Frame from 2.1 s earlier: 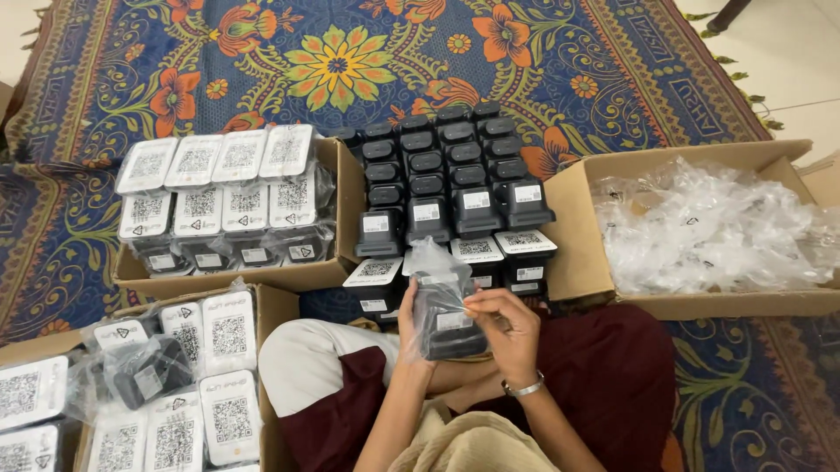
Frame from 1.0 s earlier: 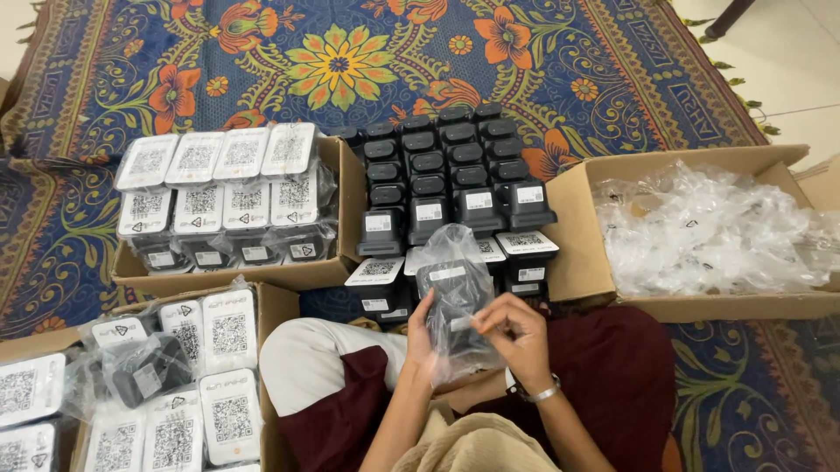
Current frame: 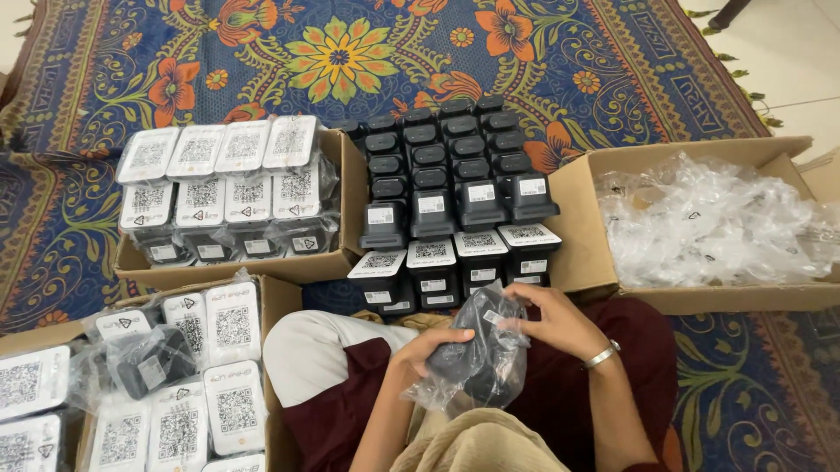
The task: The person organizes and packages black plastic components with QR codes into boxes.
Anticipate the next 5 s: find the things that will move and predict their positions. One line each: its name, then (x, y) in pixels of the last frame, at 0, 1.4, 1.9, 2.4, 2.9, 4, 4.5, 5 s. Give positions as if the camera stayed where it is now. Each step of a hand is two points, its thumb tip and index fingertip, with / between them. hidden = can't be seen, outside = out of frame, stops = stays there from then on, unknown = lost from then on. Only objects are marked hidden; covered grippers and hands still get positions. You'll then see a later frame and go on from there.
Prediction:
black QR code device: (483, 345) (565, 283) (468, 308) (427, 289) (425, 282) (388, 276) stops
clear plastic bag: (472, 350) (364, 241) (509, 339) (442, 241) (314, 245) (299, 275) (305, 273) (326, 269)
left hand: (468, 333)/(485, 325) (360, 280)/(363, 254) (440, 311)/(465, 312) (400, 297)/(422, 289) (344, 296)/(319, 264) (322, 318)/(298, 289) (327, 316)/(306, 288) (343, 311)/(322, 282)
right hand: (502, 324)/(504, 298) (595, 274)/(610, 270) (481, 263)/(484, 256) (434, 318)/(447, 280) (434, 290)/(443, 264) (385, 270)/(400, 253) (389, 275)/(407, 247) (397, 274)/(413, 250)

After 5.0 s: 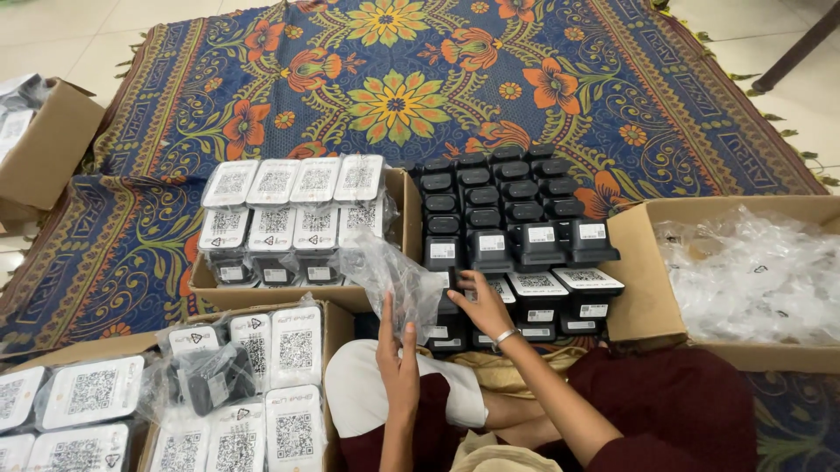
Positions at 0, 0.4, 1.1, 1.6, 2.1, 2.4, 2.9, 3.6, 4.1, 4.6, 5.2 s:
clear plastic bag: (394, 282) (491, 293) (626, 309) hidden hidden hidden hidden hidden hidden hidden hidden
black QR code device: (358, 178) (358, 178) (358, 178) (358, 178) (358, 178) (358, 178) (358, 178) (358, 178) (382, 165) (388, 173) (532, 308)
clear plastic bag: (360, 181) (360, 181) (360, 181) (360, 181) (360, 181) (360, 181) (360, 181) (360, 181) (383, 166) (388, 177) (526, 319)
left hand: (409, 323)/(388, 294) (467, 315)/(451, 281) (606, 304)/(602, 288) (671, 321)/(675, 292) (652, 326)/(654, 306) (631, 332)/(649, 314) (463, 267)/(469, 245) (385, 200)/(361, 182) (405, 190)/(371, 166) (384, 192)/(369, 189) (474, 329)/(492, 327)
right hand: (449, 295)/(463, 273) (492, 329)/(517, 258) (624, 304)/(635, 288) (658, 311)/(656, 307) (656, 313)/(653, 314) (659, 311)/(663, 295) (496, 282)/(491, 266) (420, 288)/(413, 269) (413, 277)/(407, 262) (403, 279)/(399, 258) (607, 274)/(556, 259)

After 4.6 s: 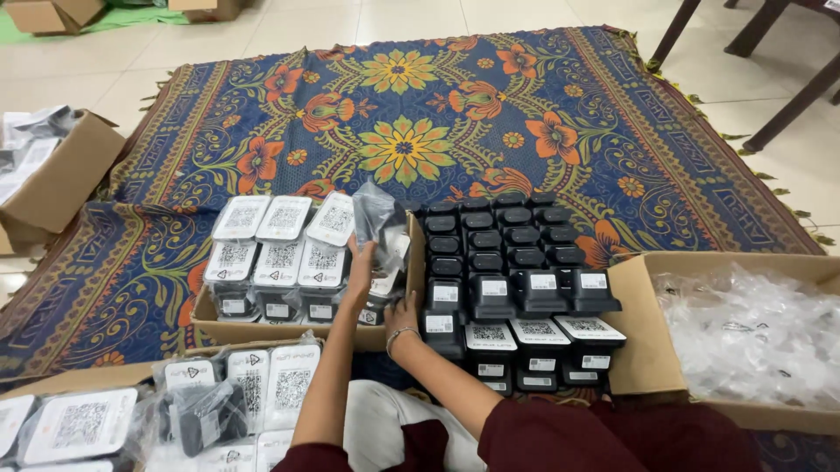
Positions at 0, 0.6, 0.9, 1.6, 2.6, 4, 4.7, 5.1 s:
black QR code device: (379, 222) (533, 390) (600, 423) (511, 364) (541, 393) (543, 401) (601, 420) (610, 387)
clear plastic bag: (379, 226) (526, 402) (594, 431) (507, 372) (533, 396) (530, 397) (590, 409) (585, 382)
left hand: (375, 240)/(359, 233) (464, 397)/(484, 393) (523, 403)/(553, 403) (447, 344)/(469, 328) (509, 385)/(506, 340) (485, 361)/(489, 376) (575, 386)/(587, 362) (513, 358)/(509, 331)
right hand: (391, 328)/(389, 304) (613, 355)/(556, 330) (629, 368)/(590, 351) (550, 425)/(538, 420) (541, 415)/(520, 394) (564, 403)/(545, 379) (596, 419)/(577, 391) (611, 388)/(607, 363)

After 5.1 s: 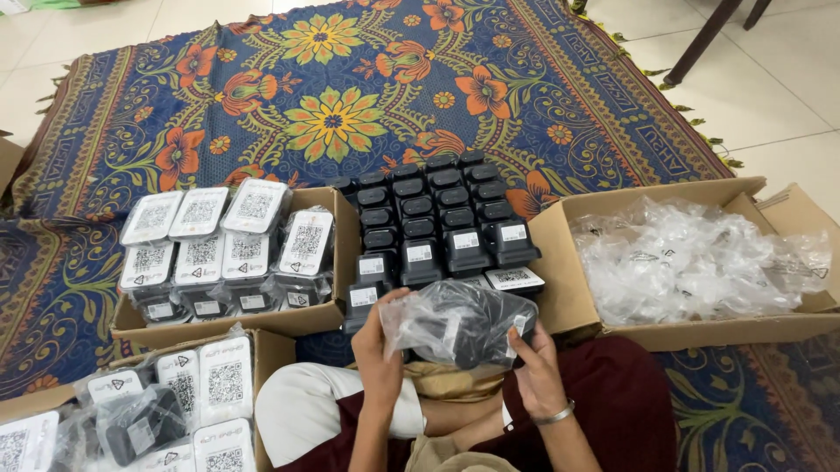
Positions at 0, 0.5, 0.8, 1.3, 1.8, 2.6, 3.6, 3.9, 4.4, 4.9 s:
black QR code device: (475, 325) (490, 348) (499, 360) (514, 357) (527, 349) (463, 365) (458, 314) (450, 314) (421, 312) (423, 311)
clear plastic bag: (453, 324) (478, 349) (488, 369) (490, 377) (486, 377) (506, 419) (392, 316) (295, 311) (297, 327) (297, 329)
left hand: (406, 314)/(402, 291) (484, 341)/(472, 300) (483, 338)/(492, 318) (505, 404)/(489, 318) (493, 388)/(481, 316) (437, 363)/(462, 371) (415, 325)/(406, 304) (310, 331)/(292, 308) (311, 349)/(295, 325) (313, 349)/(299, 324)
right hand: (510, 330)/(509, 308) (494, 349)/(506, 329) (496, 353)/(508, 334) (529, 343)/(535, 330) (561, 336)/(567, 326) (501, 331)/(491, 310) (462, 356)/(476, 310) (457, 345)/(462, 306) (428, 335)/(432, 293) (434, 316)/(443, 281)

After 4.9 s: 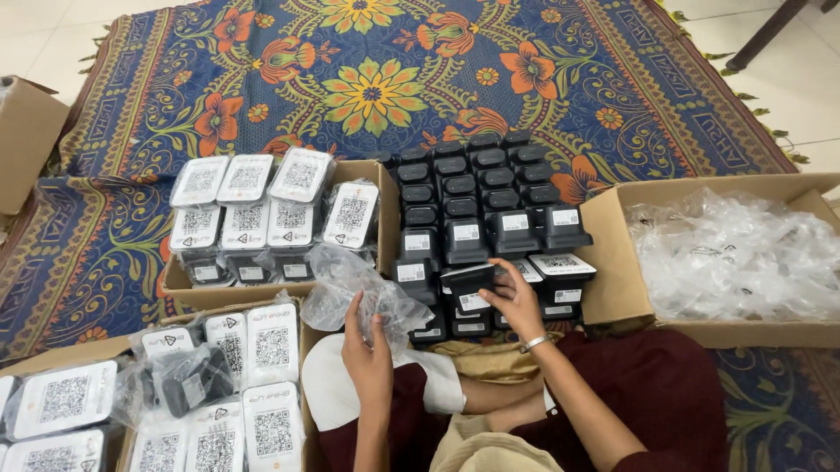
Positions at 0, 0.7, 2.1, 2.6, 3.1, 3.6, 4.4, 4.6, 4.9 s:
black QR code device: (470, 288) (476, 290) (470, 283) (464, 272) (476, 274) stops
clear plastic bag: (360, 295) (355, 294) (382, 301) (387, 279) (494, 291) (636, 259) (653, 266) (680, 287) hidden
left hand: (375, 315)/(361, 291) (381, 316)/(358, 293) (419, 324)/(391, 299) (410, 303)/(393, 280) (512, 305)/(519, 299) (663, 300)/(690, 280) (501, 276)/(528, 250) (461, 255)/(478, 230) (465, 249)/(478, 225)
right hand: (481, 294)/(491, 260) (495, 291)/(502, 260) (452, 274)/(435, 240) (467, 270)/(466, 248) (515, 302)/(506, 269) (632, 263)/(639, 255) (632, 293)/(631, 285) (676, 272)/(678, 272) (679, 264)/(694, 241)

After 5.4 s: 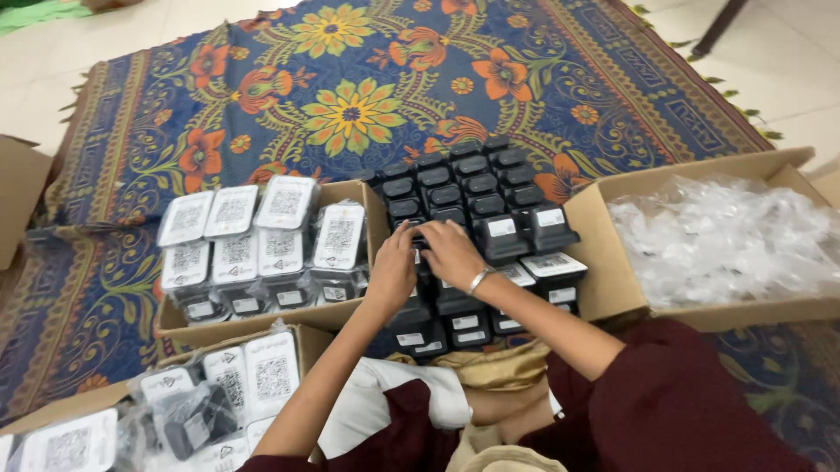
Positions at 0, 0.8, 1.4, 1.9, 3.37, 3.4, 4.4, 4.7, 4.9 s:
black QR code device: (285, 203) (292, 189) (351, 248) (471, 333) (451, 345) (453, 347) (496, 339) (536, 340) (526, 356)
clear plastic bag: (287, 206) (297, 191) (355, 261) (470, 344) (435, 342) (435, 342) (454, 335) (422, 379) (472, 410)
left hand: (409, 256)/(411, 228) (321, 212)/(281, 185) (333, 293)/(343, 278) (434, 354)/(459, 341) (388, 323)/(401, 309) (391, 324)/(403, 308) (399, 328)/(399, 314) (380, 321)/(383, 305) (453, 334)/(476, 330)
right hand: (425, 254)/(415, 229) (363, 261)/(338, 252) (365, 260)/(361, 245) (539, 318)/(523, 274) (500, 362)/(496, 335) (498, 364)/(495, 336) (531, 329)/(528, 315) (568, 321)/(559, 311) (544, 318)/(532, 308)

